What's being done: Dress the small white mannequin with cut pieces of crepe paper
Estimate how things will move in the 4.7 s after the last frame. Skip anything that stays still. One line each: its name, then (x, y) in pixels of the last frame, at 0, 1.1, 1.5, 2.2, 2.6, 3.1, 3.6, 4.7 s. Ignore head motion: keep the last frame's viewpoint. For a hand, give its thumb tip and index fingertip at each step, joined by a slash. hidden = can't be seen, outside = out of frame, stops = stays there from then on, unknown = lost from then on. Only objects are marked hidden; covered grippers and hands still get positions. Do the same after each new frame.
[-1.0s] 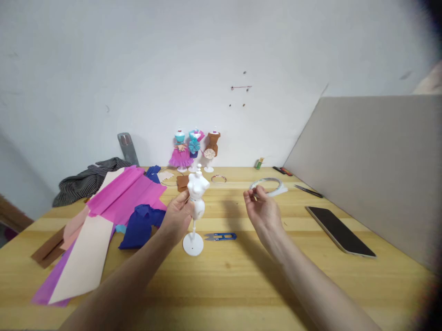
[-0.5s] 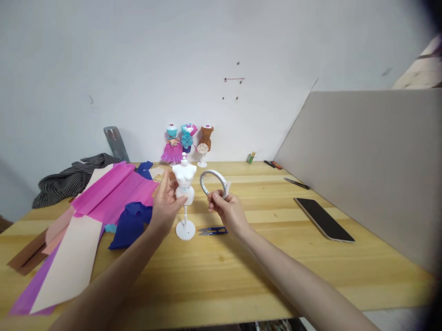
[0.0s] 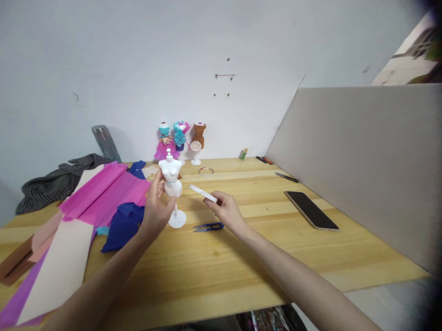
white tape roll: (204, 193) (214, 209) (217, 207) (207, 202) (209, 204) (216, 218) (218, 209) (216, 206)
blue thread snips: (209, 227) (209, 227) (209, 227) (209, 227) (209, 227) (209, 227) (209, 227) (242, 213)
long strip of white tape: hidden hidden hidden hidden hidden (234, 219) (233, 209) (242, 194)
left hand: (175, 195)/(161, 168) (200, 212)/(202, 219) (210, 216)/(206, 220) (207, 231)/(215, 230) (209, 228)/(212, 236) (207, 230)/(205, 240) (206, 209)/(203, 216) (204, 218)/(201, 228)
right hand: (205, 200)/(208, 207) (223, 214)/(220, 221) (247, 210)/(245, 203) (212, 224)/(217, 235) (216, 225)/(221, 236) (247, 221)/(250, 229) (250, 216)/(253, 222) (246, 217)/(240, 226)

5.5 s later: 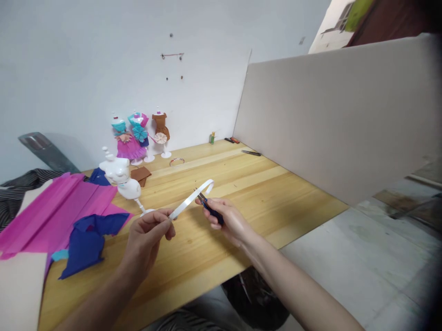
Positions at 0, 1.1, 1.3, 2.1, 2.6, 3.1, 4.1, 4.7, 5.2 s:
white tape roll: (185, 203) (173, 203) (165, 207) (161, 207) (165, 202) (165, 199) (170, 198) (173, 198) (174, 199)
blue thread snips: (209, 208) (211, 199) (207, 200) (193, 204) (180, 208) (174, 218) (182, 216) (183, 216) (185, 216)
long strip of white tape: (207, 185) (278, 227) (291, 234) hidden hidden hidden hidden hidden hidden
left hand: (174, 221)/(170, 231) (162, 220)/(159, 231) (156, 221)/(152, 232) (152, 221)/(147, 233) (159, 212)/(159, 217) (162, 207)/(163, 211) (169, 213)/(168, 219) (171, 216)/(169, 222) (172, 217)/(171, 222)
right hand: (205, 200)/(196, 203) (211, 203)/(215, 205) (292, 232)/(299, 244) unknown

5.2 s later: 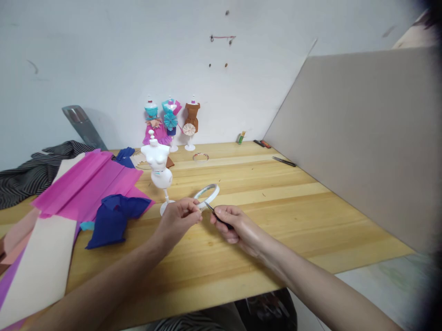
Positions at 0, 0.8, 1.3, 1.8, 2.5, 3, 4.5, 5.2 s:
left hand: (202, 215)/(200, 220) (194, 213)/(191, 217) (197, 218)/(193, 221) (199, 215)/(192, 220) (140, 155)/(144, 161) (142, 148)/(145, 154) (148, 147)/(150, 147) (154, 147)/(151, 145)
right hand: (212, 207)/(213, 221) (229, 196)/(213, 187) (223, 196)/(214, 201) (205, 211)/(201, 207) (160, 148)/(165, 158) (160, 145)/(161, 153) (158, 144)/(161, 148) (158, 145)/(161, 144)

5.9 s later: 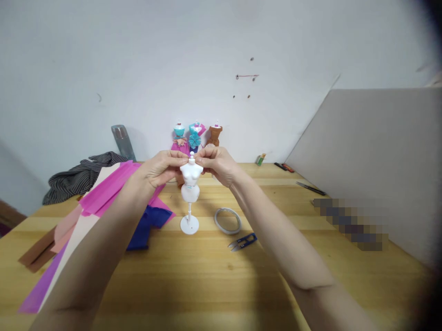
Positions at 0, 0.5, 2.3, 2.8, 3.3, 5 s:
small white mannequin: (191, 190) (191, 190) (191, 190) (191, 190) (191, 190) (203, 186)
large dark blue crepe paper piece: (145, 228) (145, 228) (145, 228) (145, 228) (145, 228) (133, 207)
small brown crepe paper piece: (179, 179) (179, 179) (179, 179) (184, 181) (188, 182) (189, 183)
left hand: (190, 164)/(189, 160) (190, 160)/(187, 159) (145, 220)/(138, 222) unknown
right hand: (194, 161)/(195, 161) (192, 158)/(193, 161) (214, 216)/(215, 219) unknown

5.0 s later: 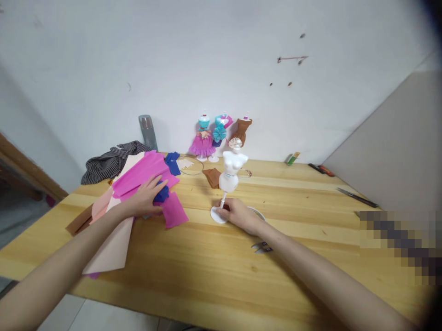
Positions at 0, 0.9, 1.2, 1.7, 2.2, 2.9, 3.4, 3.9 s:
blue thread snips: (262, 247) (262, 247) (262, 247) (262, 247) (262, 247) (262, 247) (262, 247) (271, 244)
light blue crepe paper strip: hidden (148, 208) (158, 203) (204, 222) (230, 213) (228, 208) (227, 224) (222, 234)
left hand: (162, 205)/(167, 183) (146, 207)/(141, 213) (157, 199)/(152, 208) (191, 194)/(202, 208) (231, 208)/(218, 204) (217, 203)/(209, 200) (217, 207)/(218, 205) (235, 232)/(228, 236)
right hand: (218, 209)/(218, 214) (231, 214)/(227, 217) (216, 226)/(211, 227) (211, 229)/(215, 226) (252, 209)/(252, 217) (250, 203)/(249, 206) (244, 217)/(245, 220) (282, 246)/(265, 238)

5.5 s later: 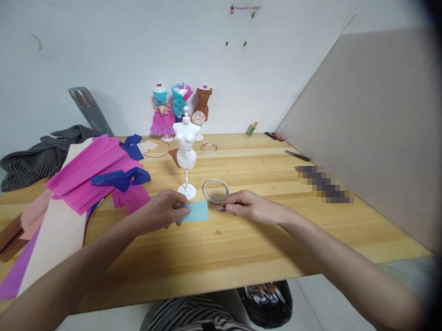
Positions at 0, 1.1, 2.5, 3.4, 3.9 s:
blue thread snips: hidden (208, 196) (213, 189) (218, 190) (211, 199)
light blue crepe paper strip: (192, 212) (186, 217) (183, 202) (185, 202) (188, 199)
left hand: (188, 212)/(183, 219) (177, 218)/(174, 224) (165, 199)/(172, 195) (171, 202)/(172, 196) (148, 184)/(153, 191)

